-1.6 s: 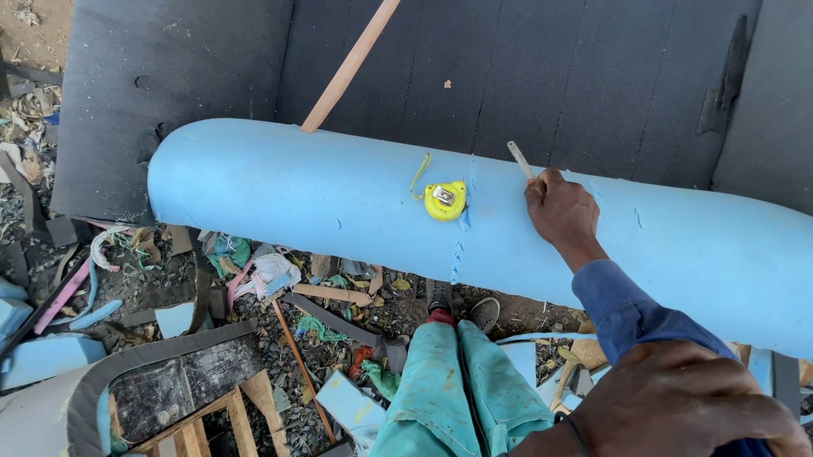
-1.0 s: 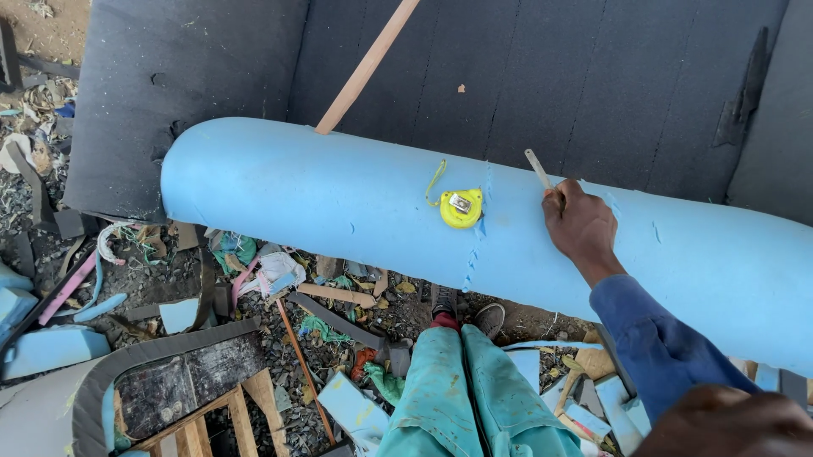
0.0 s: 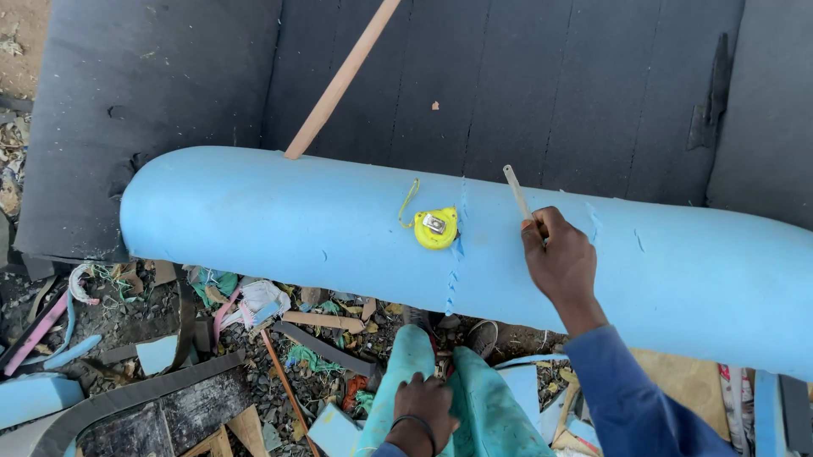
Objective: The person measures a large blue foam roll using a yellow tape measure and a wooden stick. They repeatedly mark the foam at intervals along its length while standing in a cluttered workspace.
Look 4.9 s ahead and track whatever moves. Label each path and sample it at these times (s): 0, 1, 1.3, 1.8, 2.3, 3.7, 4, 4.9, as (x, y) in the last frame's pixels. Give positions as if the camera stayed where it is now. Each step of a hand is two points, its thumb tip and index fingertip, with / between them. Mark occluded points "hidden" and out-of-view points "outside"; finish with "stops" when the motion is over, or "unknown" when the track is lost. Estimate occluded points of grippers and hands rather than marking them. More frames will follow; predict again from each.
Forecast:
yellow tape measure: (436, 228) (436, 228) (436, 228) (447, 236) (460, 283) (431, 260) stops
hacksaw blade with wrapped handle: (522, 203) (540, 204) (534, 207) (517, 230) (517, 273) (637, 286) (655, 271) (608, 324)
left hand: (457, 423)/(444, 407) (355, 391)/(338, 400) (417, 322)/(403, 310) (457, 257)/(455, 216) (493, 298)/(470, 263) (448, 255)/(449, 251) stops
right hand: (526, 226)/(532, 230) (539, 230)/(539, 234) (538, 224)/(535, 232) (489, 236)/(495, 230) (479, 282)/(473, 268) (595, 271)/(594, 259) (654, 281)/(613, 285) (613, 346)/(609, 352)

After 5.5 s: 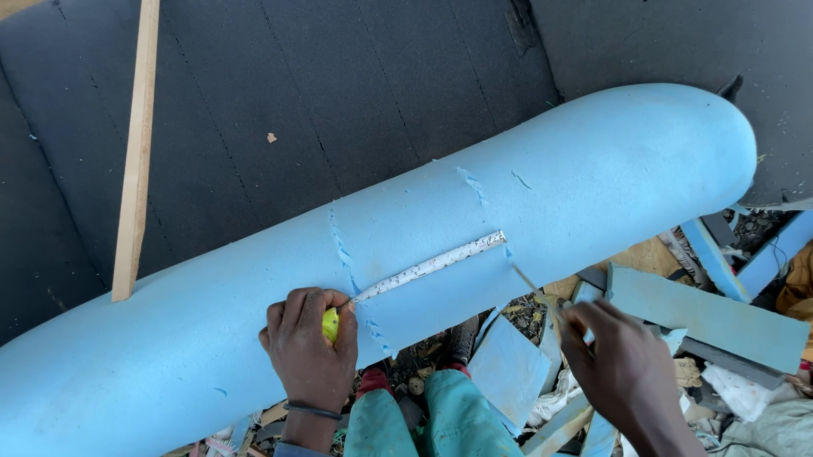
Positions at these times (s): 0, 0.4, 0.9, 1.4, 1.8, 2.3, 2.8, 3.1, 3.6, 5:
yellow tape measure: (330, 325) (349, 360) (352, 360) (349, 360) (351, 361) (351, 356) (353, 361) (368, 386) stops
hacksaw blade with wrapped handle: (539, 293) (570, 309) (584, 316) (553, 322) (541, 315) (540, 326) (550, 343) (561, 345) (554, 337) (531, 320)
left hand: (351, 308)/(345, 306) (364, 338)/(362, 335) (365, 340)/(365, 339) (361, 341)/(360, 337) (365, 342)/(364, 345) (370, 340)/(365, 330) (370, 345)/(365, 333) (384, 363)/(381, 359) stops
right hand: (565, 329)/(564, 327) (588, 338)/(586, 332) (596, 340)/(598, 324) (557, 347)/(562, 340) (549, 342)/(552, 337) (551, 349)/(553, 350) (561, 367)/(560, 366) (568, 371)/(573, 370) (558, 364)/(564, 359) (535, 344)/(536, 343)

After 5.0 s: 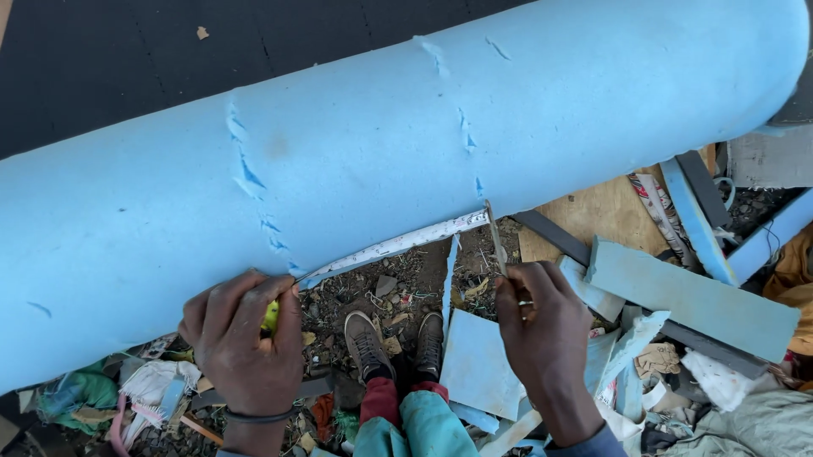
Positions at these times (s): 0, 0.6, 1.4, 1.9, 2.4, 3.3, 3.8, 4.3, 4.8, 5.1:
yellow tape measure: (271, 316) (261, 316) (272, 98) (289, 109) stops
hacksaw blade with wrapped handle: (499, 251) (493, 254) (533, 157) (497, 123) (508, 170) (498, 235) (498, 247) (489, 266) (488, 268) (495, 248)
left hand: (293, 288)/(287, 280) (288, 294)/(278, 283) (272, 86)/(272, 87) (286, 87)/(283, 91) (290, 87)/(284, 99) (299, 98)/(283, 106) stops
right hand: (502, 281)/(504, 282) (493, 279)/(496, 284) (549, 187)/(511, 114) (520, 137)/(473, 85) (529, 191)/(490, 128) (516, 271)/(502, 220) (508, 277)/(495, 241) (498, 296)/(498, 300) (499, 299)/(494, 303) (504, 282)/(500, 290)

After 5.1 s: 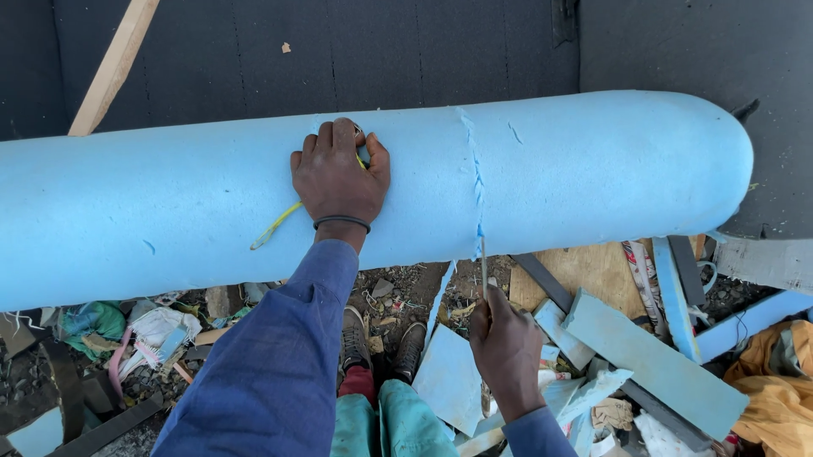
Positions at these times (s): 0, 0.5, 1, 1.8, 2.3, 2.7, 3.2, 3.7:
yellow tape measure: (361, 151) (368, 153) (366, 153) (367, 157) (365, 158) (354, 140) (378, 127) (440, 101)
hacksaw blade with wrapped handle: (485, 282) (502, 280) (495, 178) (542, 257) (611, 104) (649, 72) (641, 61) (618, 75)
left hand: (371, 141)/(357, 143) (374, 140)/(363, 140) (371, 140)/(362, 147) (374, 142)/(363, 141) (373, 143)/(361, 140) (358, 138)/(362, 143) (372, 89)/(383, 98) (441, 89)/(450, 92)
right hand: (486, 310)/(482, 315) (498, 309)/(510, 262) (507, 205)/(485, 167) (537, 282)/(543, 249) (601, 111)/(601, 94) (579, 56)/(569, 45) (605, 20)/(585, 34) (531, 56)/(513, 72)

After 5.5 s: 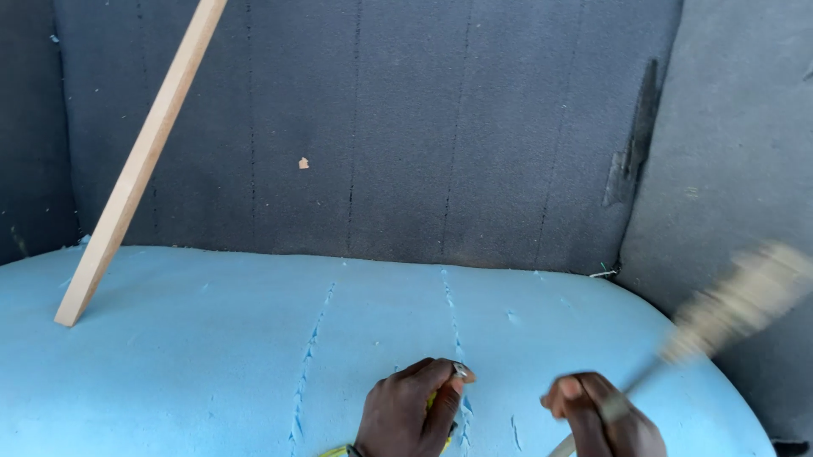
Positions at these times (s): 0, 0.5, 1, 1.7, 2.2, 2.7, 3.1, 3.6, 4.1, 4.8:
yellow tape measure: (434, 404) (455, 448) (461, 367) (418, 272) (420, 274) (421, 276) (422, 274) (422, 275) (424, 260) (465, 251)
hacksaw blade with wrapped handle: (654, 368) (507, 364) (531, 288) (666, 251) (602, 271) (590, 262) (597, 255) (619, 253) (637, 253) (499, 187)
left hand: (458, 375)/(468, 382) (492, 404)/(488, 434) (482, 358)/(483, 354) (432, 272)/(428, 271) (430, 274)/(430, 278) (429, 274)/(429, 277) (429, 272)/(431, 277) (430, 273)/(432, 277) (433, 256)/(432, 257) (504, 220)/(471, 192)
right hand: (550, 391)/(545, 407) (501, 414)/(487, 393) (547, 345)/(548, 345) (604, 255)/(598, 256) (573, 266)/(557, 267) (563, 258)/(551, 264) (572, 258)/(556, 267) (585, 257)/(568, 267) (593, 246)/(576, 256) (497, 213)/(482, 209)

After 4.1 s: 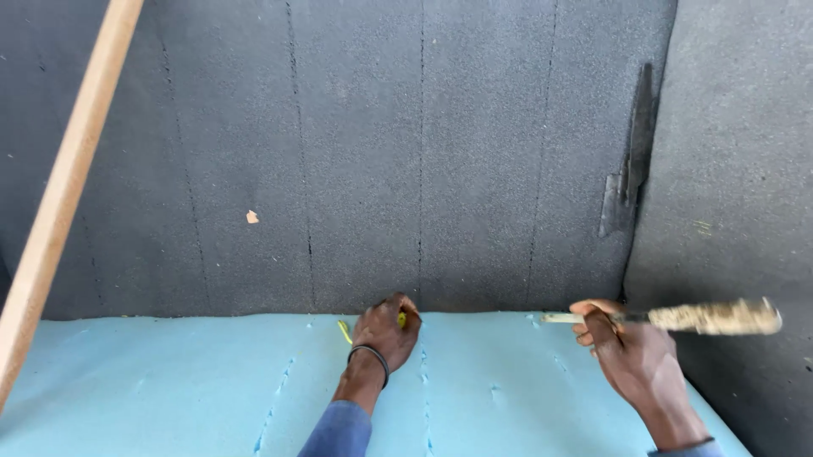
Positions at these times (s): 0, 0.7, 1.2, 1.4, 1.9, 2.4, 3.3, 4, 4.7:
yellow tape measure: (401, 319) (437, 329) (394, 337) (394, 340) (377, 353) stops
hacksaw blade with wrapped handle: (648, 317) (473, 248) (521, 275) (524, 297) (560, 251) (658, 325) (662, 338) (660, 323) (654, 325)
left hand: (412, 315)/(412, 313) (478, 297)/(444, 247) (419, 333)/(414, 324) (410, 335)/(409, 333) (396, 343)/(402, 341) stops
right hand: (593, 309)/(574, 315) (472, 282)/(455, 275) (536, 316)/(540, 310) (543, 332)/(548, 329) (577, 292)/(567, 299) (603, 335)/(617, 351) (608, 344)/(597, 360) (604, 319)/(589, 330) (602, 330)/(585, 342)

